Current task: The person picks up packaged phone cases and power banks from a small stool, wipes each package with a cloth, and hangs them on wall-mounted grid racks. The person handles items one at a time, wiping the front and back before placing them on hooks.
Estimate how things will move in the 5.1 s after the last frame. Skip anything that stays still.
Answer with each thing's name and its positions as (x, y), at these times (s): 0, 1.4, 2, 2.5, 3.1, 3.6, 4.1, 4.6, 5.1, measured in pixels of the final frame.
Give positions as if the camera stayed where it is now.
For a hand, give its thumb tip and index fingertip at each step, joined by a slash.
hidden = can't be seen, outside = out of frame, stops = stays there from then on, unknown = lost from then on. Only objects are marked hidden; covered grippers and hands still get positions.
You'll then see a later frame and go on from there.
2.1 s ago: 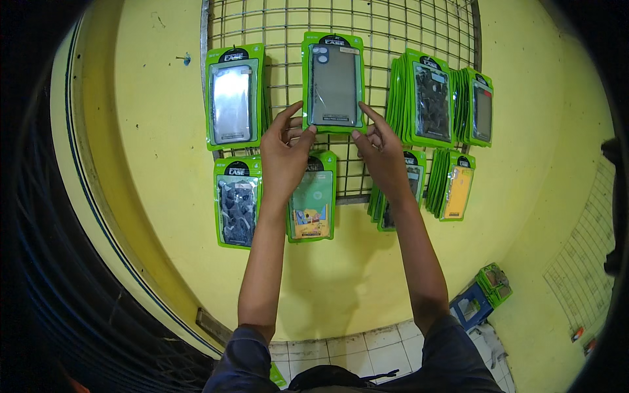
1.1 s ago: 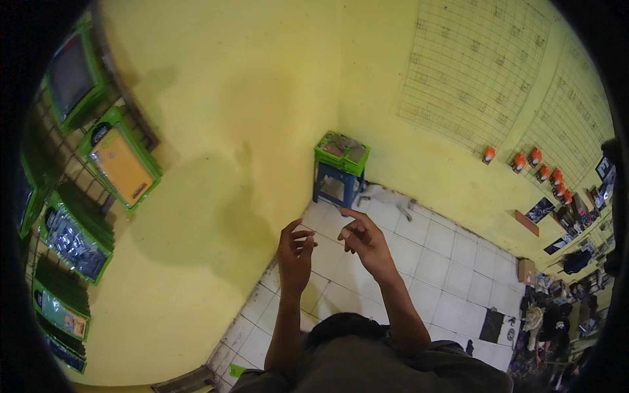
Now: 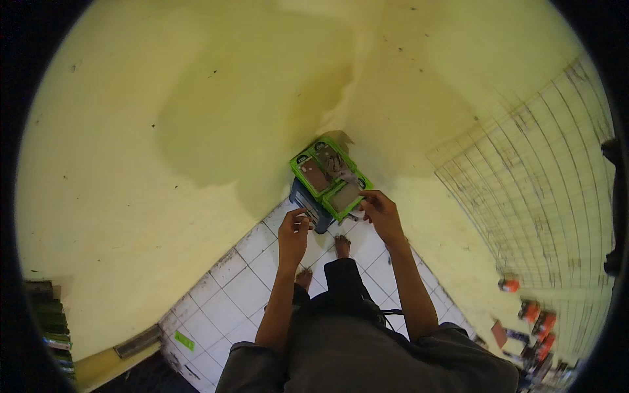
maroon phone case in green package: (313, 173) (311, 177) (301, 208) (337, 270) (312, 294) (310, 304) (323, 314) (295, 314) (334, 316)
grey wiping cloth: (336, 167) (347, 169) (371, 166) (327, 263) (344, 342) (323, 339) (379, 292) (344, 334) (309, 303)
left hand: (305, 218)/(304, 210) (304, 181)/(298, 183) (291, 214)/(287, 204) (314, 273)/(322, 248) (277, 295)/(295, 275) (277, 308)/(305, 287) (294, 323)/(285, 292) (288, 328)/(286, 298) (321, 325)/(302, 297)
right hand: (362, 203)/(359, 194) (359, 173)/(353, 163) (383, 171)/(377, 153) (342, 273)/(315, 255) (352, 335)/(337, 339) (336, 350)/(317, 332) (360, 323)/(353, 290) (347, 339)/(336, 340) (346, 287)/(305, 306)

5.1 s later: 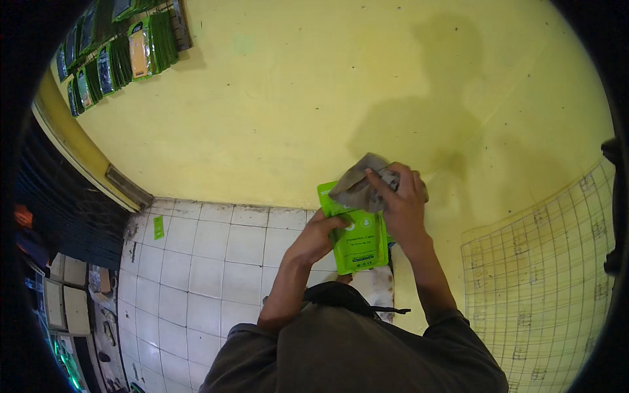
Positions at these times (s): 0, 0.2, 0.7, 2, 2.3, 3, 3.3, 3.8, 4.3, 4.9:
maroon phone case in green package: (356, 228) (351, 217) (353, 215) (393, 186) (382, 207) (389, 201) (384, 192) (188, 282) (90, 265) (56, 183)
grey wiping cloth: (365, 185) (409, 178) (356, 203) (409, 231) (401, 209) (391, 207) stops
left hand: (344, 224)/(349, 198) (341, 201)/(349, 188) (334, 187)/(356, 181) (374, 169)/(386, 173) (369, 191)/(376, 198) (371, 186)/(382, 191) (357, 179)/(351, 180) (162, 257)/(178, 248) (96, 260)/(101, 252) (65, 199)/(66, 191)
right hand: (390, 196)/(371, 172) (421, 188)/(416, 155) (361, 228)/(347, 210) (412, 215)/(409, 215) (402, 206)/(403, 205) (396, 206)/(396, 204) (384, 208)/(387, 191) (194, 248)/(201, 235) (86, 229)/(90, 225) (66, 195)/(69, 187)

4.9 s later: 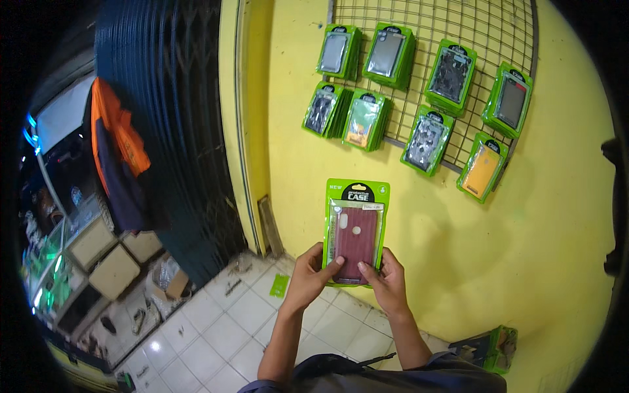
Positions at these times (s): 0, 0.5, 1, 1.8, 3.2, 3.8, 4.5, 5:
maroon phone case in green package: (356, 234) (359, 124) (391, 53) (391, 55) (333, 294) stops
left hand: (342, 259)/(342, 247) (341, 147)/(341, 133) (377, 72)/(373, 59) (376, 77)/(373, 62) (370, 90)/(360, 74) (451, 224)/(453, 204) (514, 341)/(517, 329) (532, 339)/(532, 330)
right hand: (361, 262)/(363, 250) (359, 160)/(387, 143) (394, 76)/(404, 68) (395, 80)/(408, 67) (408, 103)/(425, 91) (470, 249)/(487, 245) (518, 354)/(522, 352) (539, 349)/(540, 348)

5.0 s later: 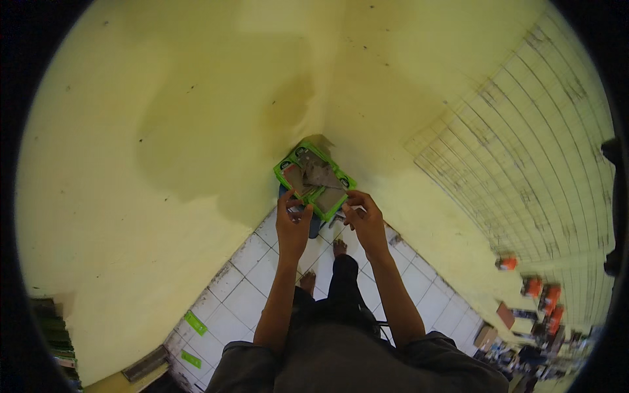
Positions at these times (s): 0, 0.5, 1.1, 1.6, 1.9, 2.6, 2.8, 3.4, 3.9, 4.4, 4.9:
dark grey phone case in green package: hidden (308, 161) (309, 162) (309, 168) (320, 191) (257, 288) (250, 294) (251, 297) (300, 311) (311, 309) (310, 296)
grey wiping cloth: (319, 172) (312, 176) (335, 156) (340, 147) (306, 154) (269, 299) (268, 298) (335, 260) (256, 320) (277, 271) (298, 301)
left hand: (310, 208)/(294, 192) (307, 187)/(297, 185) (314, 177)/(302, 179) (306, 172)/(300, 173) (305, 198)/(306, 187) (219, 296)/(241, 261) (212, 309)/(245, 271) (239, 292)/(232, 271) (249, 314)/(255, 275) (270, 297)/(282, 266) (268, 287)/(281, 258)
right hand: (343, 208)/(346, 194) (320, 188)/(315, 174) (347, 165)/(344, 156) (353, 153)/(349, 139) (333, 159)/(318, 136) (304, 321)/(282, 305) (295, 331)/(280, 309) (329, 261)/(317, 244) (268, 342)/(232, 327) (269, 261)/(262, 246) (288, 304)/(259, 280)

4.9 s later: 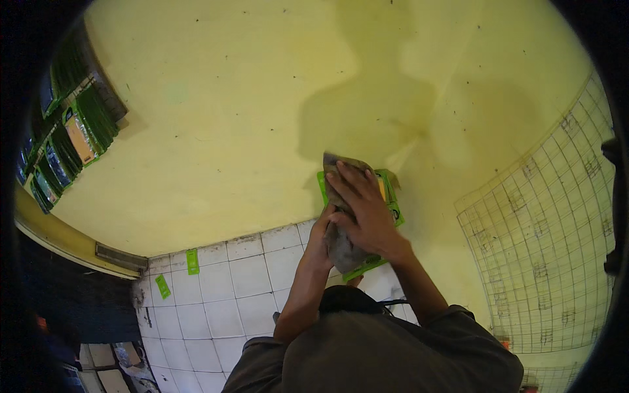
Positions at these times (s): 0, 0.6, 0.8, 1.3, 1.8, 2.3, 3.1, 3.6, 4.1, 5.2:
dark grey phone case in green package: (351, 222) (347, 201) (347, 201) (364, 186) (366, 196) (359, 207) (352, 195) (217, 298) (117, 311) (32, 215)
grey wiping cloth: (346, 211) (355, 232) (356, 227) (401, 216) (390, 230) (372, 199) (379, 199) stops
left hand: (326, 199)/(344, 192) (323, 185)/(343, 181) (324, 185)/(345, 179) (345, 188)/(338, 179) (355, 183)/(355, 181) (350, 197)/(351, 197) (339, 182)/(344, 181) (172, 283)/(186, 275) (121, 323)/(120, 316) (40, 239)/(34, 227)
right hand: (342, 203)/(339, 169) (347, 263)/(342, 237) (354, 254)/(348, 233) (403, 200)/(406, 195) (395, 206)/(395, 211) (370, 198)/(378, 190) (355, 165)/(362, 171) (220, 295)/(212, 277) (124, 318)/(121, 304) (42, 233)/(38, 219)

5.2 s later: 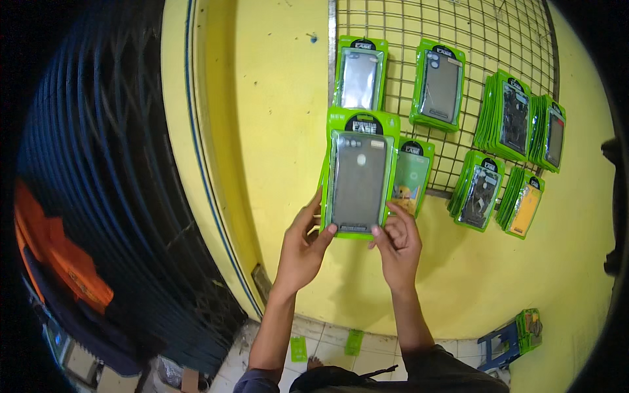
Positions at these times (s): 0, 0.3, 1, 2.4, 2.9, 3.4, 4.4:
dark grey phone case in green package: (359, 176) (364, 91) (362, 78) hidden hidden hidden hidden
left hand: (336, 227)/(322, 191) (344, 130)/(332, 105) (342, 121)/(337, 97) (506, 336)/(510, 324) (542, 343)/(544, 338) (548, 325)/(547, 323) (525, 347)/(524, 338)
right hand: (375, 229)/(389, 202) (380, 136)/(389, 118) (375, 121)/(384, 103) (520, 358)/(527, 350) (552, 357)/(554, 353) (568, 327)/(567, 326) (538, 324)/(540, 322)

